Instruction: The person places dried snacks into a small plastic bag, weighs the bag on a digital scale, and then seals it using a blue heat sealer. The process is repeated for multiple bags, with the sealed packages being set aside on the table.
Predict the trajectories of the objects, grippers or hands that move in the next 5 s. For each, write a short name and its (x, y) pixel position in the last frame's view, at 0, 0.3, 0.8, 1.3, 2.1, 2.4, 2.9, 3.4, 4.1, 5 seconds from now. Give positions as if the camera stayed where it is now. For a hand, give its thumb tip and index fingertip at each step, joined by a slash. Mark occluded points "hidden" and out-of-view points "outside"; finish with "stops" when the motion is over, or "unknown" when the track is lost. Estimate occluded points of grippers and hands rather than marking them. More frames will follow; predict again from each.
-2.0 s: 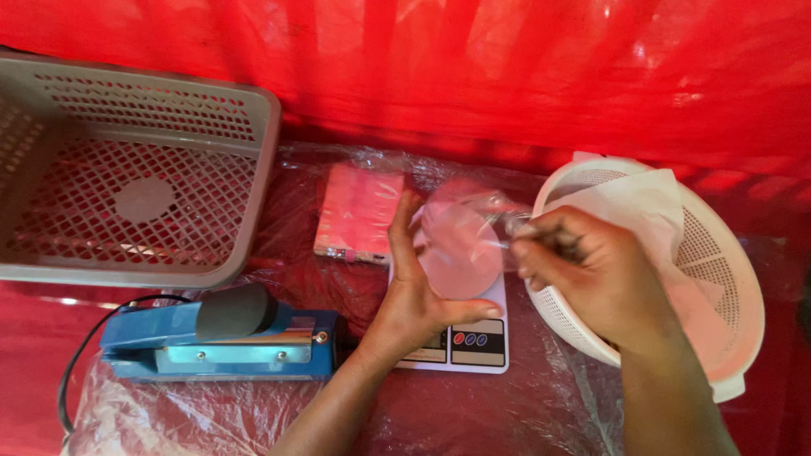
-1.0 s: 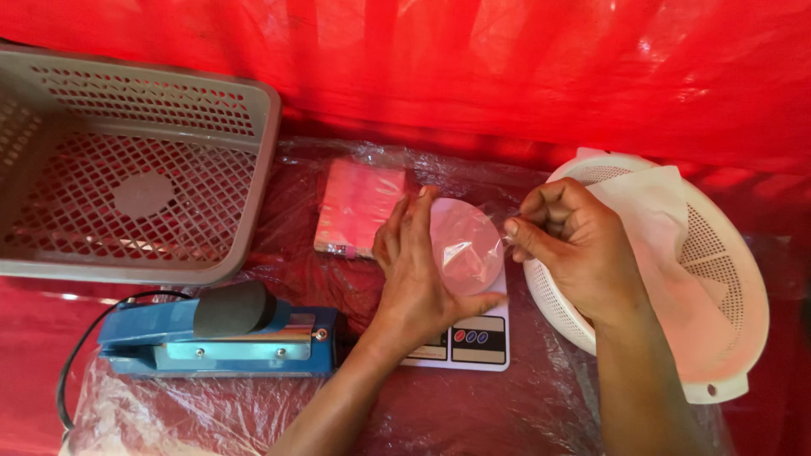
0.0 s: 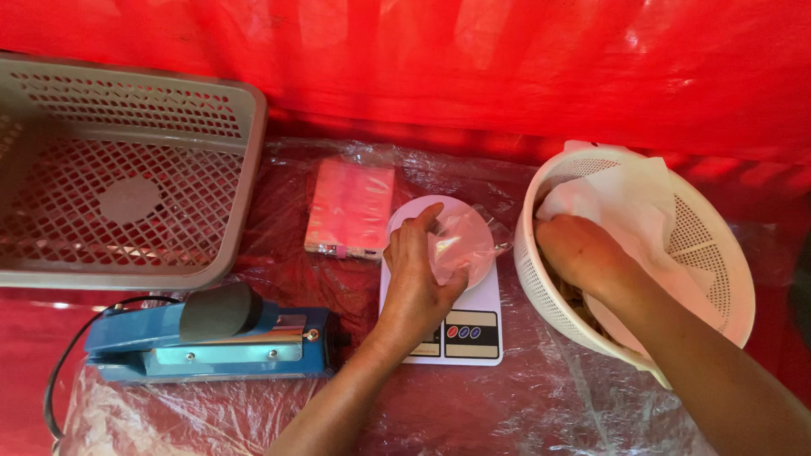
small clear plastic bag: (461, 247) (462, 248) (459, 261) (478, 239) (469, 238) (468, 224) (485, 235) (467, 240) (464, 235) (470, 242)
pinch of dried snack chips: hidden hidden hidden hidden hidden hidden hidden (471, 237) (455, 235) (460, 241)
left hand: (463, 272)/(439, 207) (462, 269)/(430, 204) (478, 284)/(445, 208) (433, 241)/(446, 242) (436, 246)/(422, 211) (439, 247)/(428, 215) (438, 249)/(429, 217) (444, 249)/(436, 214) (421, 239)/(429, 228) (428, 240)/(437, 228)
right hand: (538, 250)/(532, 238) (561, 235)/(553, 220) (459, 252)/(453, 240) (489, 221)/(465, 208) (567, 225)/(555, 212) (548, 231)/(549, 216) (570, 215)/(566, 200) (482, 230)/(482, 214) (563, 233)/(565, 234) (501, 245)/(492, 230)

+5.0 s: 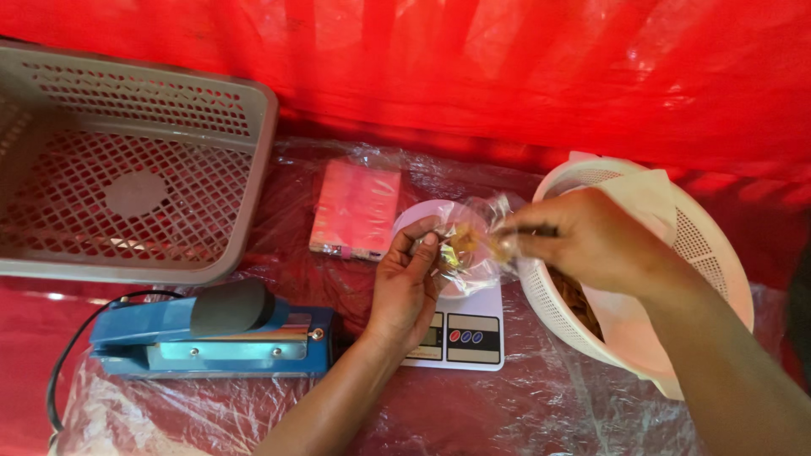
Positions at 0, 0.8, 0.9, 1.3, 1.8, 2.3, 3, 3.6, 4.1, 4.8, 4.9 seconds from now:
small clear plastic bag: (471, 241) (465, 249) (464, 247) (467, 248) (470, 249) (468, 250) (470, 230) (485, 239) stops
pinch of dried snack chips: hidden hidden hidden hidden (569, 234) (509, 225) (478, 216) hidden hidden hidden hidden
left hand: (429, 238)/(438, 226) (415, 236)/(429, 223) (414, 235)/(427, 225) (417, 234)/(430, 224) (420, 231)/(432, 221) (423, 236)/(434, 224) (451, 249)/(448, 206) (461, 256)/(462, 226) stops
right hand: (503, 244)/(493, 230) (556, 273)/(549, 278) (571, 269)/(566, 269) (545, 248)/(541, 229) (575, 230)/(569, 223) (507, 241)/(494, 219) (497, 216)/(479, 163) (588, 212)/(575, 189) (561, 258)/(570, 223) (568, 253)/(567, 246) (562, 256)/(557, 239)

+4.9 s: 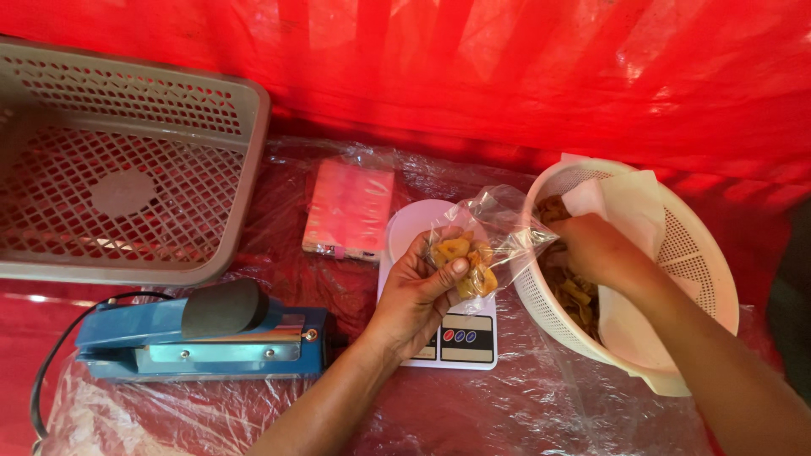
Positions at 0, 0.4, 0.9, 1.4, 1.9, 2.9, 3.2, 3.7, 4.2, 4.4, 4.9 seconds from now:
small clear plastic bag: (482, 246) (486, 248) (487, 258) (483, 254) (487, 248) (488, 250) (489, 252) (492, 266) (492, 270) (488, 269) (488, 277)
pinch of dried snack chips: hidden (621, 198) (503, 244) (490, 241) hidden hidden hidden hidden hidden hidden hidden
pinch of dried snack chips: hidden hidden hidden hidden hidden (585, 254) (618, 212) (524, 200) (516, 227) (519, 239) (499, 229)
left hand: (458, 260)/(459, 231) (463, 263)/(463, 238) (470, 267)/(473, 241) (478, 278)/(456, 211) (468, 266)/(471, 231) (472, 267)/(474, 235) (471, 267)/(474, 238) (475, 280)/(482, 238) (476, 283)/(487, 240) (476, 280)/(487, 239) (485, 293)/(491, 240)
right hand: (555, 258)/(550, 242) (636, 194)/(621, 180) (527, 246)/(500, 219) (516, 229)/(508, 210) (557, 204)/(549, 190) (571, 265)/(571, 259) (640, 207)/(624, 192) (554, 244)/(534, 235) (545, 269)/(521, 249) (550, 279)/(524, 263) (530, 272)/(509, 258)

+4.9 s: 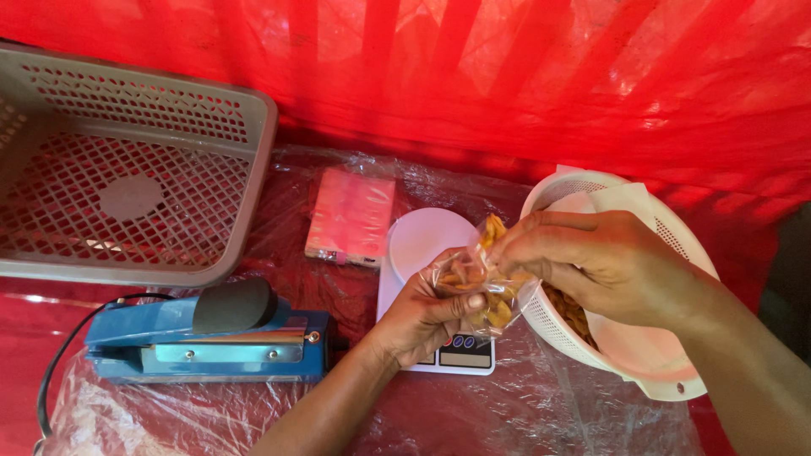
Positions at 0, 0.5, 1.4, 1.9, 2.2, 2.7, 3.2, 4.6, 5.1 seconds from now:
small clear plastic bag: (483, 281) (479, 284) (486, 268) (478, 274) (465, 263) (480, 270) (489, 250) (478, 252) (481, 253)
left hand: (480, 297)/(486, 247) (477, 292)/(481, 247) (453, 269)/(472, 232) (461, 278)/(480, 250) (442, 254)/(456, 234) (457, 273)/(465, 228) (459, 297)/(458, 232) (458, 272)/(461, 238) (464, 274)/(466, 237)
right hand: (522, 277)/(503, 263) (519, 282)/(497, 260) (515, 261)/(497, 231) (518, 262)/(503, 218) (522, 282)/(505, 227) (516, 272)/(477, 233) (537, 247)/(500, 205) (536, 274)/(524, 262) (540, 276)/(534, 265)

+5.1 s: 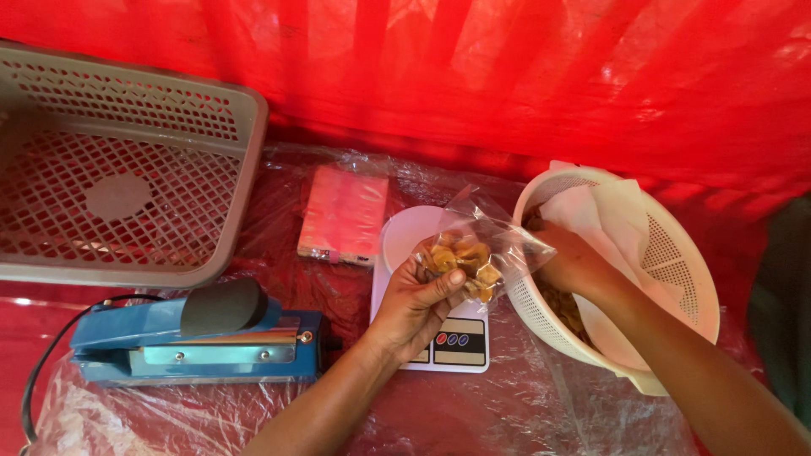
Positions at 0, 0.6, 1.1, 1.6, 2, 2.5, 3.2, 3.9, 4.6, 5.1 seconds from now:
small clear plastic bag: (476, 251) (478, 254) (483, 257) (477, 259) (477, 259) (470, 251) (486, 248) (441, 239) (438, 245) (456, 243)
pinch of dried snack chips: hidden (592, 224) (564, 208) (524, 228) (527, 233) (544, 255) (538, 225) (468, 210) (464, 238) (484, 220)
left hand: (459, 272)/(461, 235) (462, 273)/(463, 240) (471, 277)/(468, 241) (472, 275)/(464, 237) (467, 275)/(467, 241) (448, 261)/(449, 218) (464, 287)/(445, 221) (388, 245)/(374, 214) (437, 353)/(441, 341) (426, 361)/(430, 339)
right hand: (535, 273)/(528, 262) (600, 236)/(586, 224) (580, 226)/(568, 206) (523, 246)/(524, 230) (534, 248)/(513, 232) (535, 280)/(520, 257) (527, 244)/(520, 218) (463, 222)/(462, 210) (457, 253)/(458, 237) (472, 236)/(473, 224)

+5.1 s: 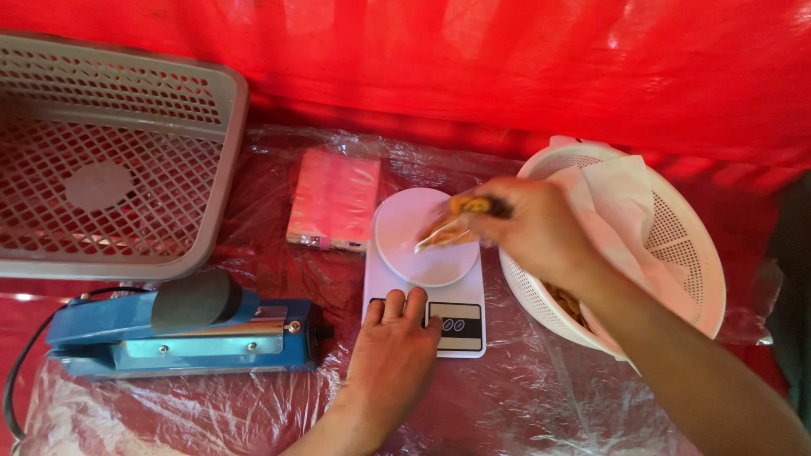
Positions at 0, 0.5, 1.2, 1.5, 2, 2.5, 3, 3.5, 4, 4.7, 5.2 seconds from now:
small clear plastic bag: (446, 231) (469, 213) (459, 220) (449, 230) (437, 217) (423, 231) (431, 235) stops
pinch of dried snack chips: (476, 205) (510, 176) (493, 187) (479, 197) (461, 189) (444, 219) (486, 246) (548, 212) (478, 250) hidden hidden
left hand: (419, 352)/(423, 330) (423, 345)/(424, 330) (422, 340)/(425, 313) (405, 333)/(426, 301) (389, 331)/(417, 291) (396, 329)/(420, 292) (398, 332)/(422, 295) (398, 332)/(422, 294) stops
right hand: (465, 223)/(466, 209) (501, 193)/(500, 178) (485, 203)/(483, 188) (474, 216)/(471, 201) (456, 201)/(452, 188) (440, 229)/(441, 213) (483, 256)/(485, 239) (538, 236)/(538, 203) (478, 258)/(482, 244) (555, 224)/(562, 212) (545, 230)/(549, 213)

